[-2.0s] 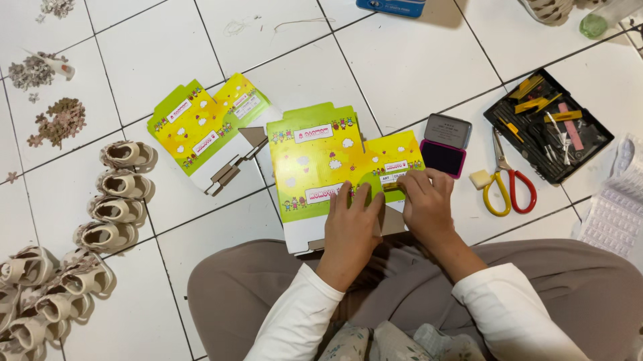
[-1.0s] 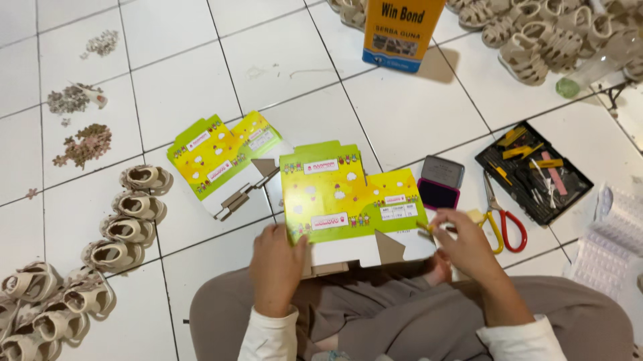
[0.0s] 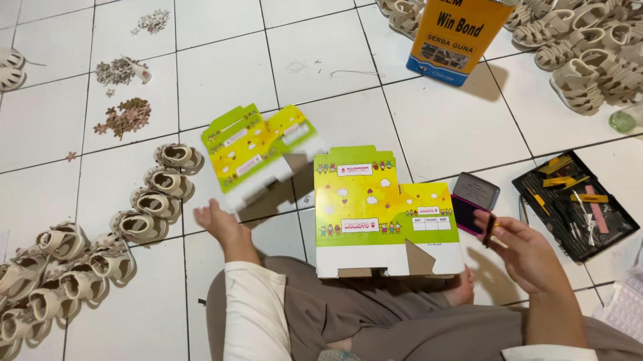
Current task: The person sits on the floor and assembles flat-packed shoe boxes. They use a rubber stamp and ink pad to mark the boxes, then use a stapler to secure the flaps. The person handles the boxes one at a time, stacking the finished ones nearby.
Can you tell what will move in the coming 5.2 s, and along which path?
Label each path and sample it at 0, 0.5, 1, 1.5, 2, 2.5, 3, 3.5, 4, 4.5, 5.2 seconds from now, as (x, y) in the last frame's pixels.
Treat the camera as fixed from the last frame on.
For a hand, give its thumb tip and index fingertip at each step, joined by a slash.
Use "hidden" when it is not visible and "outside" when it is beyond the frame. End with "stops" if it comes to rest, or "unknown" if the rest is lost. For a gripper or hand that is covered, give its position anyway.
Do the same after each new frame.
green and yellow flat shoe box: (257, 158) (270, 161) stops
green and yellow flat shoe box: (380, 215) (380, 215) (380, 215) (380, 215) (380, 215) (380, 215) (398, 202) (422, 120) stops
yellow and black rubber stamp: (488, 230) (479, 213) (472, 211) (427, 231) (424, 232) (468, 248) (487, 247) (494, 204) (472, 212) (428, 232) (468, 221)
left hand: (208, 196)/(190, 201) (400, 258)/(398, 235) (399, 281)/(415, 243) (391, 265)/(410, 238) (397, 264)/(416, 229) (342, 245)/(330, 235) (323, 237)/(313, 226) (333, 212)/(324, 202) (413, 275)/(411, 233) (400, 281)/(414, 235) (397, 254)/(383, 221)
right hand: (496, 225)/(488, 220) (477, 208)/(476, 206) (473, 205)/(472, 202) (440, 239)/(434, 228) (435, 237)/(430, 227) (475, 247)/(474, 243) (493, 249)/(484, 242) (498, 201)/(499, 199) (479, 206)/(477, 202) (438, 238)/(433, 227) (473, 228)/(472, 224)

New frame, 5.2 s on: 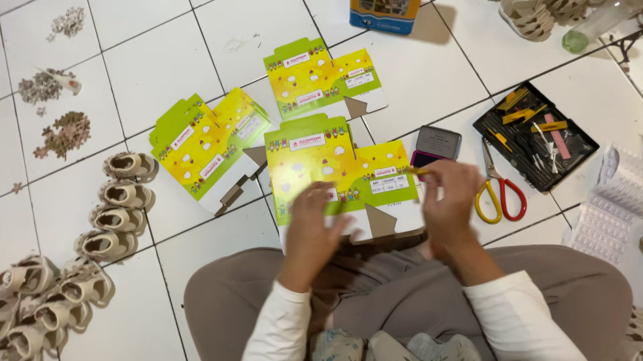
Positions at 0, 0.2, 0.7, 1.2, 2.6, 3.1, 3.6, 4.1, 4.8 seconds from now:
green and yellow flat shoe box: (337, 186) (337, 186) (331, 120) (322, 64) (322, 64) (322, 64) hidden hidden hidden
green and yellow flat shoe box: hidden hidden (338, 183) (338, 183) (338, 183) (338, 182) (324, 66) stops
yellow and black rubber stamp: (418, 171) (419, 219) (446, 155) (451, 151) (384, 189) (416, 226) (435, 119) (429, 161) (383, 189)
left hand: (351, 218)/(332, 189) (290, 229)/(277, 230) (267, 182)/(257, 171) (282, 200)/(272, 192) (366, 235)/(373, 189) (291, 229)/(279, 238) (266, 139)/(250, 138) (309, 199)/(299, 193) (364, 240)/(371, 200)
right hand: (424, 178)/(422, 174) (429, 216)/(426, 209) (455, 156)/(445, 147) (456, 149)/(455, 146) (394, 190)/(387, 184) (428, 224)/(425, 223) (444, 118)/(442, 112) (433, 157)/(433, 155) (395, 196)/(388, 185)

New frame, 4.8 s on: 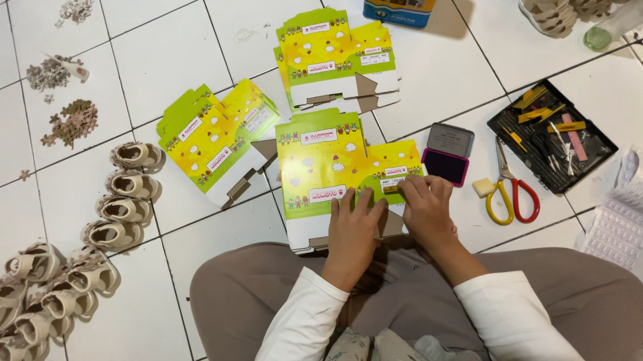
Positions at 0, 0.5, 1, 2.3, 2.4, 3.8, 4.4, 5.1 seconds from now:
green and yellow flat shoe box: (344, 183) (344, 183) (347, 182) (330, 7) stops
green and yellow flat shoe box: hidden hidden hidden (352, 179) (352, 176) (357, 182) (346, 157) (341, 64)
yellow and black rubber stamp: (395, 189) (393, 188) (426, 225) (440, 158) (436, 159) (444, 163) (451, 196) (453, 164)
left hand: (374, 240)/(383, 199) (376, 230)/(383, 188) (302, 231)/(287, 237) (326, 202)/(319, 193) (354, 210)/(347, 197) (363, 212)/(345, 190) (289, 210)/(276, 198) (372, 217)/(368, 204)
right hand: (408, 196)/(400, 185) (403, 191)/(397, 184) (436, 222)/(434, 220) (445, 156)/(445, 154) (439, 156)/(437, 153) (451, 171)/(449, 168) (456, 190)/(449, 187) (450, 155)/(454, 149)

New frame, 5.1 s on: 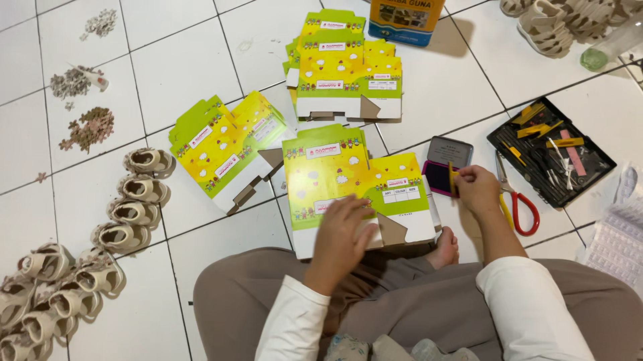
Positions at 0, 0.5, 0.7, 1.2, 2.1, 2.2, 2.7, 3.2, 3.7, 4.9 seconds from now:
yellow and black rubber stamp: (452, 178) (391, 203) (361, 195) (351, 199) (342, 199) (342, 199) (347, 199) (347, 200) (363, 196) (374, 209)
yellow and black rubber stamp: (566, 142) (566, 142) (566, 142) (566, 142) (566, 142) (566, 142) (566, 130) (559, 134) (527, 117) (379, 197)
black tweezers with white tips: hidden hidden hidden hidden (586, 136) (576, 133) (591, 127) (572, 132) (562, 120) (422, 203)
left hand: (372, 226)/(368, 213) (388, 209)/(391, 207) (361, 200)/(365, 195) (352, 202)/(355, 198) (342, 193)/(346, 199) (342, 193)/(346, 200) (351, 196)/(350, 200) (353, 197)/(351, 202) (366, 201)/(369, 195) (379, 209)/(379, 197)
right hand: (449, 169)/(453, 164) (401, 213)/(396, 202) (455, 195)/(449, 185) (533, 161)/(553, 147) (578, 140)/(577, 132) (571, 147)/(566, 131) (568, 129)/(573, 129) (564, 137)/(561, 137) (530, 125)/(534, 120) (404, 220)/(414, 191)

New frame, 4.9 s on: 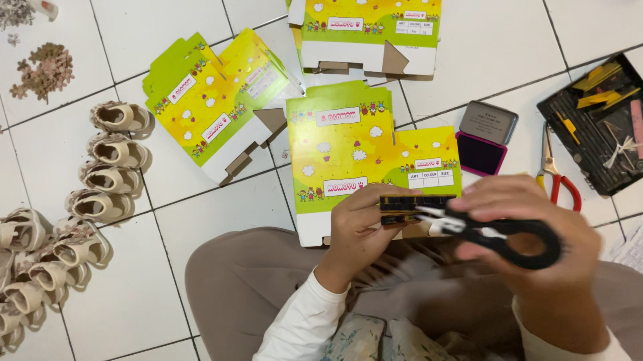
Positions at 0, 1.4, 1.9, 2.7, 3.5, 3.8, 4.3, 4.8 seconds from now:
yellow and black rubber stamp: (404, 218) (400, 215) (402, 228) (415, 242) (397, 235) stops
yellow and black rubber stamp: (414, 203) (407, 203) (408, 213) (429, 228) (408, 219) stops
black tweezers with white tips: (492, 234) (476, 224) (460, 237) (521, 187) (541, 192) (526, 208) (504, 216) (513, 216)
left hand: (412, 217)/(413, 202) (405, 214)/(405, 201) (405, 224)/(403, 217) (423, 238)/(425, 227) (404, 228)/(403, 215) (402, 227)/(401, 213) stops
right hand: (458, 254)/(480, 213) (436, 226)/(466, 199) (418, 244)/(445, 213) (510, 200)/(513, 181) (506, 208)/(550, 158) (492, 213)/(537, 191) (467, 218)/(523, 185) (472, 216)/(526, 196)

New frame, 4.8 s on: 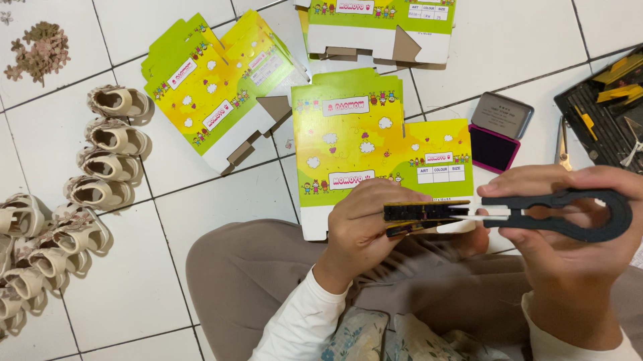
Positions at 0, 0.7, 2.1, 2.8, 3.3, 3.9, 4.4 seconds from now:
black tweezers with white tips: (548, 213) (581, 173) (533, 273) (498, 282) (484, 286) (513, 259) (488, 245)
right hand: (499, 211)/(563, 191) (553, 195)/(589, 140) (493, 220)/(469, 213) (466, 245)/(439, 223) (457, 255)/(428, 228) (464, 257)/(507, 235) (442, 248)/(469, 221)

